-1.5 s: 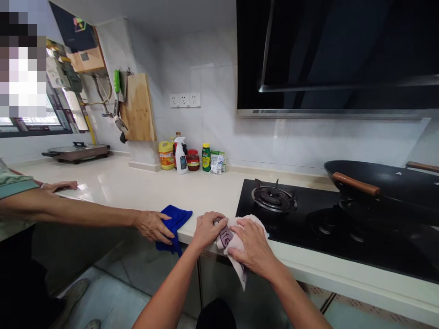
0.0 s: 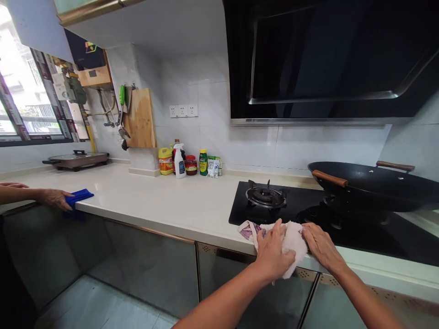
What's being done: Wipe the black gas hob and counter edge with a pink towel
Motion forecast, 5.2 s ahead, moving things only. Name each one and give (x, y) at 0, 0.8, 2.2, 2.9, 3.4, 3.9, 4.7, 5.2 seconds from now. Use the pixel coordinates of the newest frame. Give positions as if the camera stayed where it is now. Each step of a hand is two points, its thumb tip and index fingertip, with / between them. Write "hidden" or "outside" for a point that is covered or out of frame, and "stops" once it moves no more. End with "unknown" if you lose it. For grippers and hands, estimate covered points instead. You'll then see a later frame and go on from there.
pink towel with purple band: (278, 241) (276, 242) (237, 242) (251, 242) (258, 241) (189, 228) (201, 230) (219, 235)
left hand: (296, 256)/(282, 220) (301, 269)/(300, 238) (257, 262)/(257, 245) (266, 260)/(274, 233) (266, 254)/(277, 244) (190, 236)/(199, 223) (204, 243)/(212, 223) (217, 249)/(230, 229)

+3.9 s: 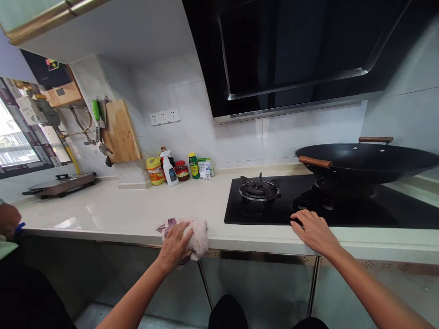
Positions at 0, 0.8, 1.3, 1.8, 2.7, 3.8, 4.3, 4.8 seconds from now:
pink towel with purple band: (185, 237) (198, 236) (217, 238) (166, 238) (190, 218) (211, 223) (219, 210) (226, 202)
left hand: (188, 244)/(194, 230) (203, 249)/(208, 227) (217, 253)/(227, 231) (162, 250)/(171, 227) (210, 208)/(206, 201) (229, 216)/(234, 210) (235, 207)/(233, 197) (243, 197)/(239, 193)
right hand: (294, 222)/(292, 220) (293, 222)/(292, 219) (295, 223)/(293, 219) (295, 223)/(292, 219) (291, 224)/(291, 218) (293, 226)/(292, 219) (293, 232)/(291, 221) (294, 231)/(291, 221)

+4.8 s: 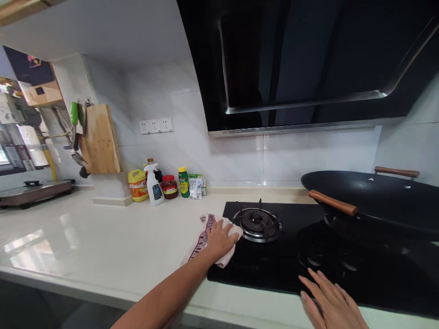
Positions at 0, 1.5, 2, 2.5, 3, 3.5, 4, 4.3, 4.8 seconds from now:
pink towel with purple band: (215, 239) (208, 290) (187, 250) (196, 233) (178, 275) (160, 261) (189, 229) (204, 229) (173, 286)
left hand: (237, 235)/(232, 225) (233, 296)/(235, 273) (208, 243)/(207, 233) (215, 224)/(214, 221) (203, 270)/(205, 260) (183, 251)/(183, 240) (206, 218)/(204, 216) (218, 220)/(218, 219) (195, 275)/(199, 267)
right hand: (305, 302)/(300, 280) (305, 295)/(299, 277) (303, 299)/(299, 279) (304, 293)/(299, 277) (307, 300)/(302, 279) (306, 301)/(301, 279) (304, 292)/(299, 278) (305, 292)/(299, 278) (308, 298)/(301, 279)

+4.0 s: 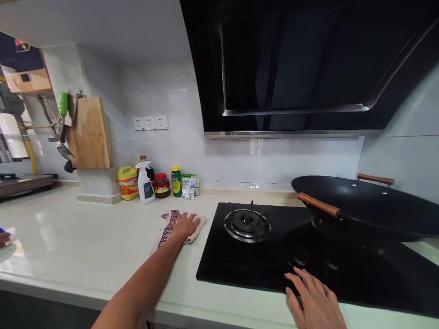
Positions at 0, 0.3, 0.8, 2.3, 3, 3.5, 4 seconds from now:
pink towel with purple band: (180, 229) (194, 230) (160, 286) (199, 318) (157, 312) (258, 315) (248, 326)
left hand: (198, 218)/(196, 217) (210, 221)/(210, 220) (184, 276)/(188, 268) outside/(215, 301) (178, 309)/(175, 286) outside/(279, 307) (247, 308)/(247, 288)
right hand: (290, 291)/(286, 277) (290, 291)/(286, 278) (293, 297)/(288, 279) (295, 299)/(290, 279) (295, 300)/(289, 279) (296, 299)/(289, 279) (265, 321)/(258, 296)

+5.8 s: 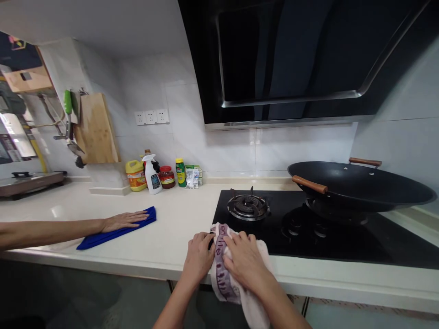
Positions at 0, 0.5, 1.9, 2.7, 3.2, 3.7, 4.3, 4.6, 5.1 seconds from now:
pink towel with purple band: (239, 270) (287, 271) (332, 281) (239, 278) (328, 282) (281, 280) (298, 282) (334, 287) (252, 280)
right hand: (229, 253)/(226, 240) (286, 242)/(285, 244) (331, 259)/(329, 253) (233, 291)/(234, 269) (342, 295)/(336, 270) (278, 292)/(272, 269) (300, 294)/(298, 274) (340, 297)/(338, 273) (249, 286)/(246, 267)

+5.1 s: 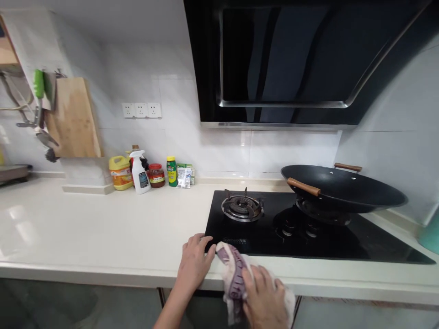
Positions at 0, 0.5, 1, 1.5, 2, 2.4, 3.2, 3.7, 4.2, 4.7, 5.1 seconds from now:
pink towel with purple band: (248, 283) (216, 283) (255, 287) (186, 286) (242, 286) (240, 271) (221, 247) (216, 258) (214, 247) (208, 243) (209, 257)
left hand: (212, 245)/(213, 239) (201, 241)/(205, 237) (185, 241)/(188, 237) (179, 237)/(183, 235) (185, 243)/(187, 238) (185, 244)/(188, 238) (188, 245)/(190, 240) (188, 246)/(191, 240) (189, 247)/(191, 241) (186, 242)/(187, 232) (185, 241)/(188, 235)
right hand: (245, 290)/(243, 271) (207, 280)/(199, 266) (252, 293)/(246, 276) (172, 279)/(169, 268) (250, 298)/(233, 268) (239, 251)/(234, 231) (214, 234)/(210, 226) (207, 263)/(201, 243) (208, 239)/(201, 232) (202, 241)/(194, 236) (202, 254)/(191, 251)

